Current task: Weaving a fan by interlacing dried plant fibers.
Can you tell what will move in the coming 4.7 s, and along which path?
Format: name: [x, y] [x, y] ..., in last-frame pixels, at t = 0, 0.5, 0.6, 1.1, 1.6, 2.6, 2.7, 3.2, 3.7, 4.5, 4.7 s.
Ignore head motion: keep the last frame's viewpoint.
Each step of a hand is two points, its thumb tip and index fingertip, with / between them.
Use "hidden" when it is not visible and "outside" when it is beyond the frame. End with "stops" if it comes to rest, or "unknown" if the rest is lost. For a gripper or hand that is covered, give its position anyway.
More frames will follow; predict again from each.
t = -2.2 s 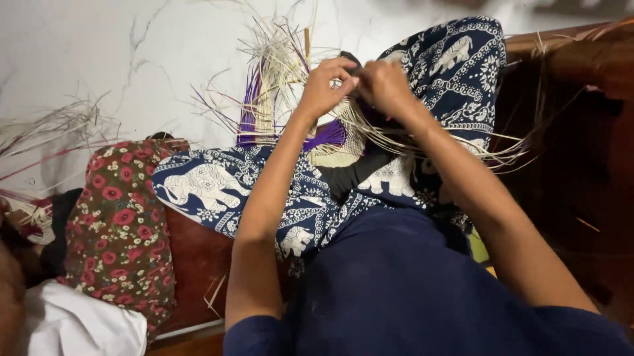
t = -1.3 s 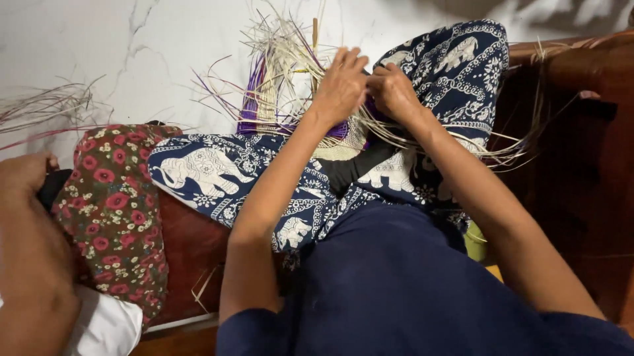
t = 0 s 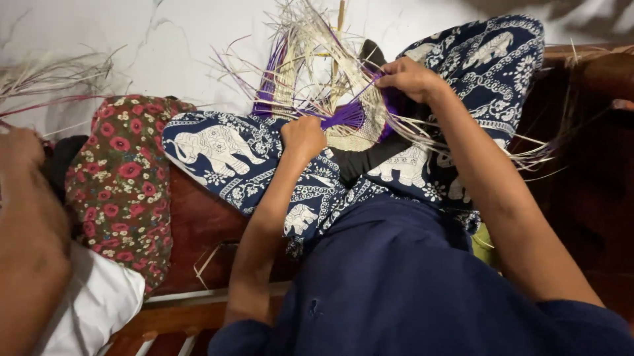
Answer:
partly woven purple and cream fan: [325, 87] [326, 86] [323, 87] [326, 95] [330, 99] [318, 86] stops
left hand: [313, 132]/[314, 137] [315, 138]/[316, 146] [314, 139]/[315, 146] [312, 137]/[308, 140] [214, 169]/[218, 168] [353, 93]/[349, 94] [357, 96]/[355, 90] [351, 96]/[353, 96] [358, 101]/[353, 99] [357, 96]/[360, 98] [343, 101]/[350, 98]
right hand: [378, 84]/[376, 86] [382, 79]/[383, 84] [383, 75]/[381, 72] [338, 152]/[327, 142] [339, 149]/[327, 136] [369, 113]/[370, 110] [372, 109]/[372, 107] [343, 61]/[339, 64] [373, 113]/[373, 109] [369, 107]/[372, 100] [365, 78]/[371, 90]

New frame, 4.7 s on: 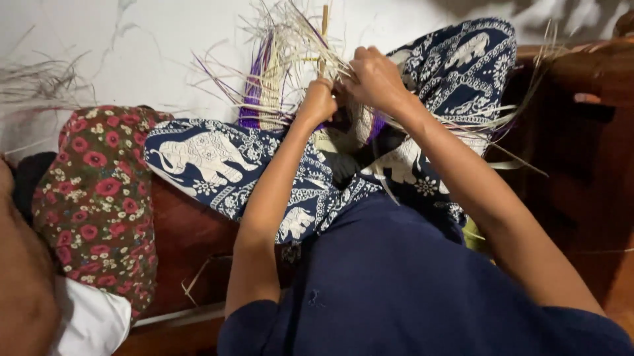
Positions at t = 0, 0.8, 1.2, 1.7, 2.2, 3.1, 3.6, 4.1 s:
left hand: [330, 104]/[337, 101] [337, 100]/[342, 99] [345, 99]/[347, 104] [340, 100]/[342, 95] [344, 90]/[334, 88] [346, 98]/[343, 101] [348, 86]/[351, 79] [341, 97]/[344, 97]
right hand: [353, 82]/[360, 92] [345, 81]/[349, 71] [354, 106]/[356, 105] [355, 90]/[353, 86] [360, 97]/[370, 103] [357, 94]/[358, 87] [345, 83]/[348, 87] [362, 92]/[364, 98]

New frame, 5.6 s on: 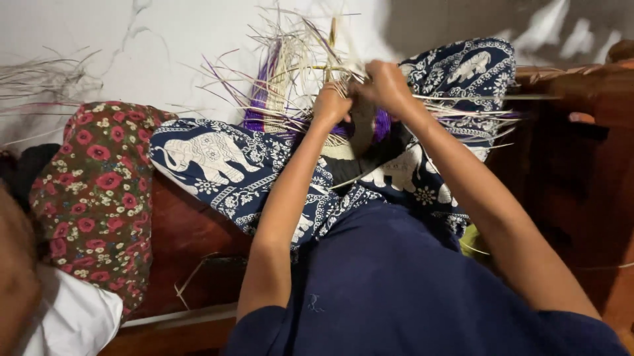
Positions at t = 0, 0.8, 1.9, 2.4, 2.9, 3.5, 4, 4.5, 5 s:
left hand: [340, 101]/[338, 91] [343, 100]/[336, 86] [353, 95]/[346, 101] [339, 102]/[341, 94] [352, 91]/[347, 87] [357, 94]/[352, 84] [353, 94]/[348, 96] [355, 94]/[348, 89] [350, 90]/[347, 95]
right hand: [351, 83]/[363, 84] [349, 84]/[358, 80] [367, 98]/[375, 96] [356, 79]/[360, 90] [362, 95]/[365, 94] [373, 100]/[382, 102] [376, 93]/[378, 96] [364, 90]/[374, 97] [358, 72]/[358, 75]

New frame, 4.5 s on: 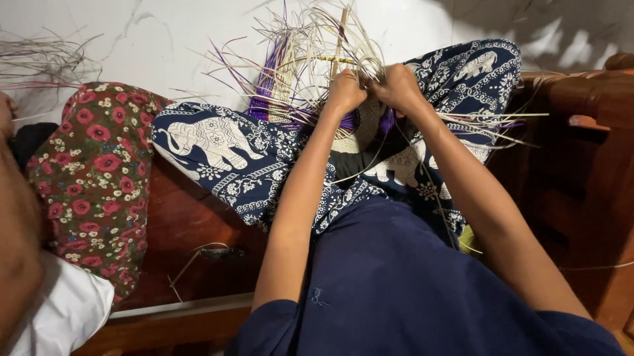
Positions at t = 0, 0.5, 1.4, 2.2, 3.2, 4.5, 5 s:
partly woven purple and cream fan: [319, 89] [318, 88] [320, 90] [319, 90] [320, 88] [325, 87] [334, 80]
left hand: [363, 91]/[357, 86] [359, 87]/[355, 92] [355, 93]/[356, 88] [366, 87]/[359, 85] [366, 88]/[362, 84] [332, 29]/[330, 47] unknown
right hand: [373, 86]/[383, 93] [369, 68]/[369, 71] [372, 71]/[374, 81] [381, 102]/[390, 104] [382, 92]/[391, 97] [387, 98]/[392, 95] [412, 125]/[415, 120]

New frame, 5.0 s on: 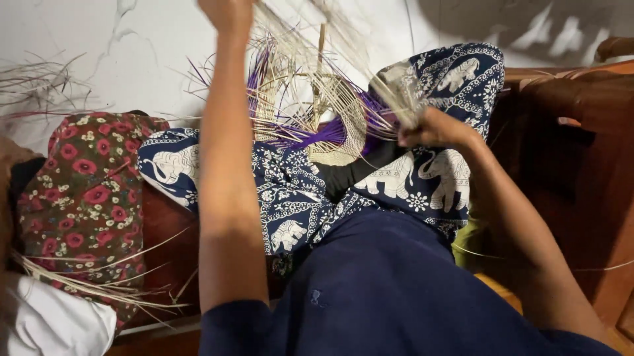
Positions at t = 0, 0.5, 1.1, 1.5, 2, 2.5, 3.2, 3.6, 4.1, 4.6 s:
right hand: [395, 145]/[399, 138] [453, 202]/[431, 195] [395, 106]/[381, 103] [365, 81]/[364, 82] [391, 51]/[381, 46] [418, 48]/[407, 46] [360, 104]/[361, 99] [426, 61]/[405, 53] [362, 105]/[359, 96] [376, 89]/[372, 85]

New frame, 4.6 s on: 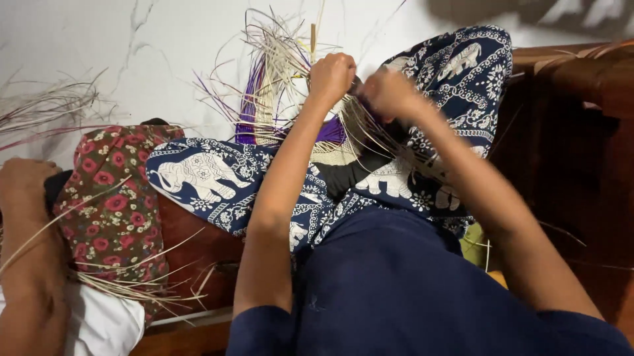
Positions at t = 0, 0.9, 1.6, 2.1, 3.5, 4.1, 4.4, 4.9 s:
partly woven purple and cream fan: [303, 102] [304, 101] [301, 106] [298, 109] [298, 110] [297, 112] stops
left hand: [351, 69]/[352, 73] [351, 69]/[347, 75] [332, 119]/[335, 120] [283, 148]/[294, 147] [322, 125]/[320, 129] [315, 135]/[316, 140] [306, 137]/[310, 141] [296, 145]/[304, 155]
right hand: [368, 85]/[365, 81] [367, 90]/[369, 89] [355, 95]/[352, 93] [340, 100]/[347, 86] [331, 116]/[336, 115] [329, 109]/[329, 112] [325, 111]/[331, 114] [297, 89]/[298, 93]

